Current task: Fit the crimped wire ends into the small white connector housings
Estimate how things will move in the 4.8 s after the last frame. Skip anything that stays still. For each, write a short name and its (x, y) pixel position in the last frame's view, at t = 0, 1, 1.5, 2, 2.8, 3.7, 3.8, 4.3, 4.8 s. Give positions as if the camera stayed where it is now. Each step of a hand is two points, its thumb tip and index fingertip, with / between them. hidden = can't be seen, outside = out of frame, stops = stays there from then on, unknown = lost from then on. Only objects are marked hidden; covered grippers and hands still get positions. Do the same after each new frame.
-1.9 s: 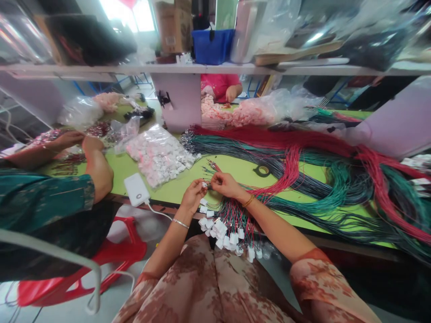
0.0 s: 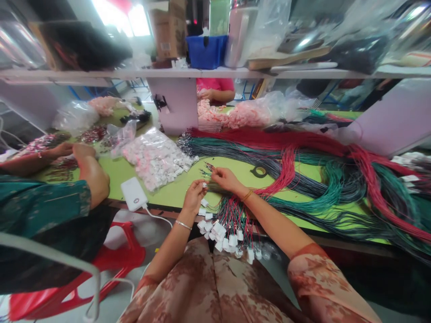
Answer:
black tape roll: (259, 171) (259, 171) (257, 170) (217, 182) (224, 190) (222, 187) (221, 192) (218, 199) (217, 204)
thin wires with crimped ends: (211, 179) (211, 187) (214, 190) (214, 189) hidden (212, 186) (212, 185) (215, 188) (214, 189)
left hand: (204, 183)/(203, 182) (208, 185)/(207, 185) (211, 183)/(207, 184) (214, 179)/(214, 184) (219, 188)/(221, 191) (212, 185)/(209, 181) (211, 185)/(213, 183) (212, 188)/(212, 194) (215, 189)/(211, 195)
right hand: (212, 177)/(213, 179) (211, 187)/(213, 190) (257, 173)/(259, 174) (217, 185)/(220, 189) (211, 181)/(214, 183) (227, 181)/(227, 183) (227, 184)/(225, 187) (216, 192)/(215, 195) (214, 193)/(216, 199)

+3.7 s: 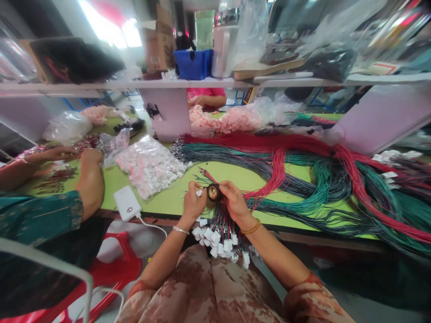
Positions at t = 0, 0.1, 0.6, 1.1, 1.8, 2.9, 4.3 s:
black tape roll: (213, 192) (213, 197) (210, 204) (210, 209) (243, 174) stops
left hand: (205, 190)/(202, 186) (205, 191)/(206, 188) (205, 193)/(205, 199) (209, 194)/(204, 200) (204, 189)/(203, 197) (215, 218)/(213, 212) (187, 184)/(186, 187)
right hand: (219, 186)/(219, 187) (219, 189)/(218, 191) (209, 197)/(208, 200) (207, 198)/(210, 204) (236, 172)/(238, 162) (202, 193)/(202, 194) (195, 189)/(197, 191)

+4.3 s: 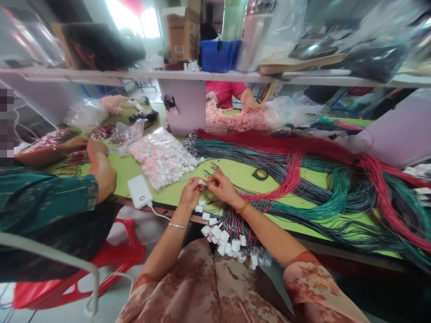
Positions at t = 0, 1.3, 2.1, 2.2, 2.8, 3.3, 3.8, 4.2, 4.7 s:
thin wires with crimped ends: (206, 182) (212, 186) (209, 185) (209, 185) (209, 185) (215, 187) (214, 182) (211, 183) (210, 186)
right hand: (207, 184)/(209, 186) (216, 180)/(215, 181) (212, 184)/(213, 185) (212, 185)/(212, 186) (211, 187)/(211, 189) (223, 172)/(225, 174) (218, 172)/(219, 174) (213, 184)/(214, 186) (212, 187)/(214, 189)

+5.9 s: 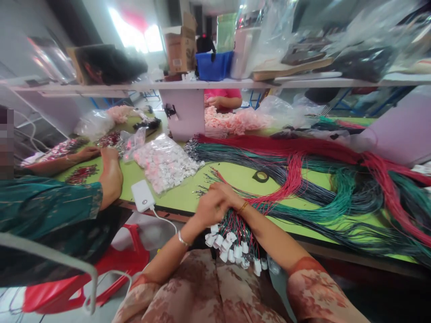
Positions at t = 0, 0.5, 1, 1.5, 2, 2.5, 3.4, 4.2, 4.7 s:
white connector housing: hidden hidden (202, 183) (203, 185) (205, 188) (203, 193) (204, 188) stops
thin wires with crimped ends: hidden (211, 181) (208, 181) (207, 185) (208, 189) (209, 192) (208, 186) (209, 190) (215, 193)
left hand: (226, 203)/(229, 199) (186, 176)/(188, 174) (202, 181)/(201, 181) (203, 182)/(202, 184) (206, 186)/(204, 188) (203, 190)/(203, 191) (203, 186)/(202, 185) (207, 188)/(207, 187) (207, 187)/(207, 186)
right hand: (211, 194)/(211, 195) (212, 188)/(212, 189) (210, 184)/(211, 185) (210, 188)/(210, 190) (209, 189)/(211, 191) (213, 189)/(213, 189) (211, 186)/(212, 188) (209, 190)/(213, 194) (223, 176)/(224, 180)

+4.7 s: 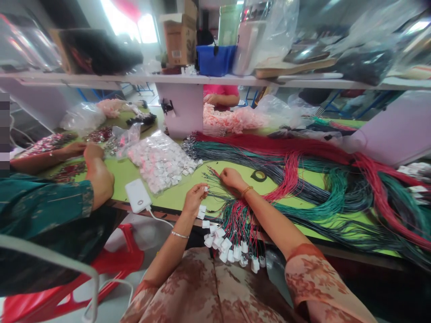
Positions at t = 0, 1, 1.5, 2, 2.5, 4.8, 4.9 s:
black tape roll: (259, 176) (259, 176) (259, 176) (259, 176) (256, 174) (221, 201) (218, 206)
thin wires with crimped ends: (213, 193) (211, 183) (211, 187) (212, 190) (214, 195) stops
left hand: (206, 187)/(206, 186) (204, 185)/(203, 184) (206, 186)/(206, 185) (210, 187)/(209, 189) (208, 190)/(210, 190) (212, 192)/(214, 196) (213, 195)/(212, 197)
right hand: (221, 175)/(222, 179) (212, 181)/(215, 185) (211, 186)/(216, 190) (211, 190)/(214, 194) (258, 180)/(260, 179) (221, 193)/(221, 205) (217, 199)/(218, 208)

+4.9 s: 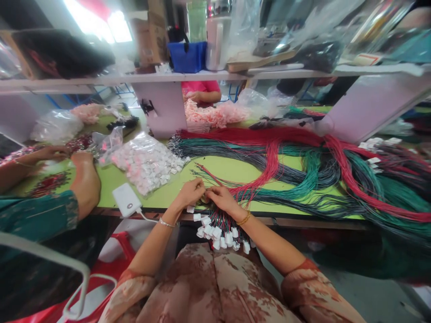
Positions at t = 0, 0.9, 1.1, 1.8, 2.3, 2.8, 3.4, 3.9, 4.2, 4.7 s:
black tape roll: (207, 198) (207, 198) (196, 235) (229, 165) (237, 166) stops
white connector housing: hidden hidden hidden hidden hidden hidden (180, 178) (184, 181) (186, 182) (191, 184)
thin wires with crimped ends: hidden hidden hidden hidden (197, 187) (198, 187) (197, 183) (189, 180) (191, 181) (194, 184)
left hand: (201, 189)/(201, 191) (205, 187)/(202, 193) (203, 182)/(201, 187) (210, 205)/(208, 203) (180, 178)/(183, 179) (177, 175)/(178, 172) (178, 176)/(176, 177) (183, 179)/(182, 179) (185, 180)/(185, 179) (191, 183)/(190, 182)
right hand: (206, 193)/(208, 201) (205, 193)/(210, 198) (196, 226)/(201, 229) (224, 168)/(225, 166) (201, 188)/(201, 189) (203, 187)/(203, 187) (202, 183)/(201, 184) (192, 180)/(194, 182) (194, 182)/(197, 185) (194, 184)/(198, 189)

